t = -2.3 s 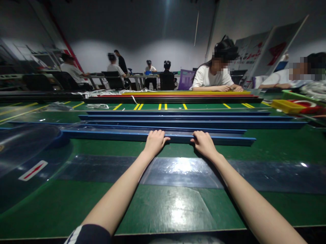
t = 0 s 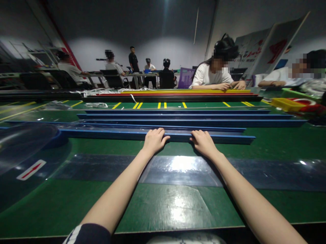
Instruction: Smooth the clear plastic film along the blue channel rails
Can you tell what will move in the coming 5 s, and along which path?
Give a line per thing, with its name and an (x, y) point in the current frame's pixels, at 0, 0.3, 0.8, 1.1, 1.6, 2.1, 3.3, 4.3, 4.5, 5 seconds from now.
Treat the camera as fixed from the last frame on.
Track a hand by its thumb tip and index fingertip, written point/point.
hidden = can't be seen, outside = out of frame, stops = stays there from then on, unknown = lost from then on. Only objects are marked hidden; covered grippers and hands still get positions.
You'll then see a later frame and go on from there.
long blue channel rail lined with clear film: (138, 134) (137, 134) (137, 134) (141, 134) (147, 134) (147, 134) (160, 135) (158, 135) (158, 134) (160, 134)
right hand: (192, 138)/(191, 138) (192, 138)/(191, 136) (193, 137)/(191, 136) (202, 137)/(201, 136) (208, 138)/(207, 136) (190, 138)/(191, 136) (202, 137)/(202, 137) (181, 138)/(181, 135) (182, 136)/(183, 136) (188, 136)/(187, 136)

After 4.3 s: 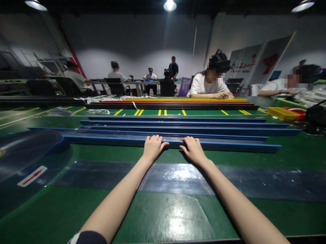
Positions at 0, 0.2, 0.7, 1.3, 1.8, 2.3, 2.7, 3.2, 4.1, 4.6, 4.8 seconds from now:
long blue channel rail lined with clear film: (158, 142) (158, 141) (161, 141) (170, 142) (171, 142) (174, 143) (182, 143) (187, 143) stops
right hand: (181, 146)/(181, 142) (181, 144)/(182, 144) (188, 143)/(186, 143) (201, 144)/(200, 144) (189, 145)/(189, 144) (189, 143)/(190, 144) (197, 143)/(198, 144) (203, 144)/(203, 144) (189, 143)/(190, 145) stops

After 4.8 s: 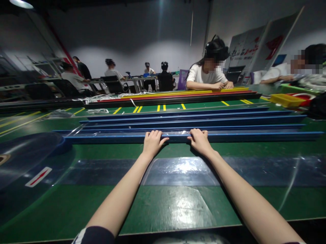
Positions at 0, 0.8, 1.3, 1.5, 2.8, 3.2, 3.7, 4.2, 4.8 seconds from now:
long blue channel rail lined with clear film: (187, 137) (196, 137) stops
right hand: (190, 136)/(190, 137) (203, 137)/(203, 137) (200, 137)/(201, 137) (188, 139)/(190, 136) (186, 138)/(189, 139) stops

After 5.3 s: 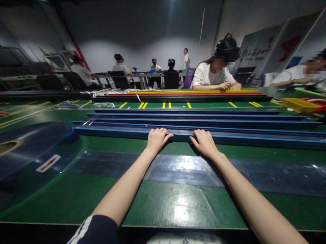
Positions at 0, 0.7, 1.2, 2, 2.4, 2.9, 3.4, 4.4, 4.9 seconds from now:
long blue channel rail lined with clear film: (200, 136) (201, 136) (203, 136) (208, 137) (207, 137) (207, 138) (209, 138) stops

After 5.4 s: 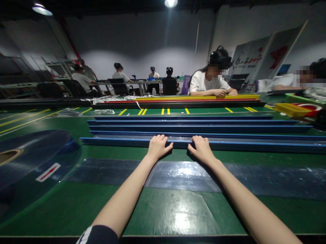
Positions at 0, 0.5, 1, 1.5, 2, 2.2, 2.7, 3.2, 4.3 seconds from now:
long blue channel rail lined with clear film: (209, 144) (210, 144) (210, 144) (217, 144) (215, 145) (212, 145) (208, 145) stops
left hand: (172, 143)/(166, 144) (172, 143)/(166, 144) (171, 143)/(166, 144) (162, 143)/(160, 144) (152, 145)/(147, 145) stops
right hand: (190, 144)/(191, 145) (190, 144)/(191, 145) (189, 144)/(191, 144) (200, 145)/(202, 146) (205, 146)/(209, 147) (208, 146)/(211, 148) (179, 146)/(178, 145) stops

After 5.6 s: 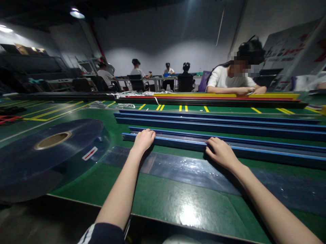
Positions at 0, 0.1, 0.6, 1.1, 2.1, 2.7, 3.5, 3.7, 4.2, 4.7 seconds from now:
long blue channel rail lined with clear film: (236, 150) (236, 150) (237, 150) (237, 150) (237, 150) (237, 150) (237, 150) (236, 150) (233, 148) (223, 148)
right hand: (207, 147)/(206, 147) (207, 147)/(206, 147) (207, 147)/(206, 146) (207, 147)/(206, 147) (207, 147)/(206, 147) (208, 147)/(206, 147) (208, 147)/(206, 147) (207, 147)/(206, 147) (200, 148)/(202, 146) (182, 141)/(185, 141)

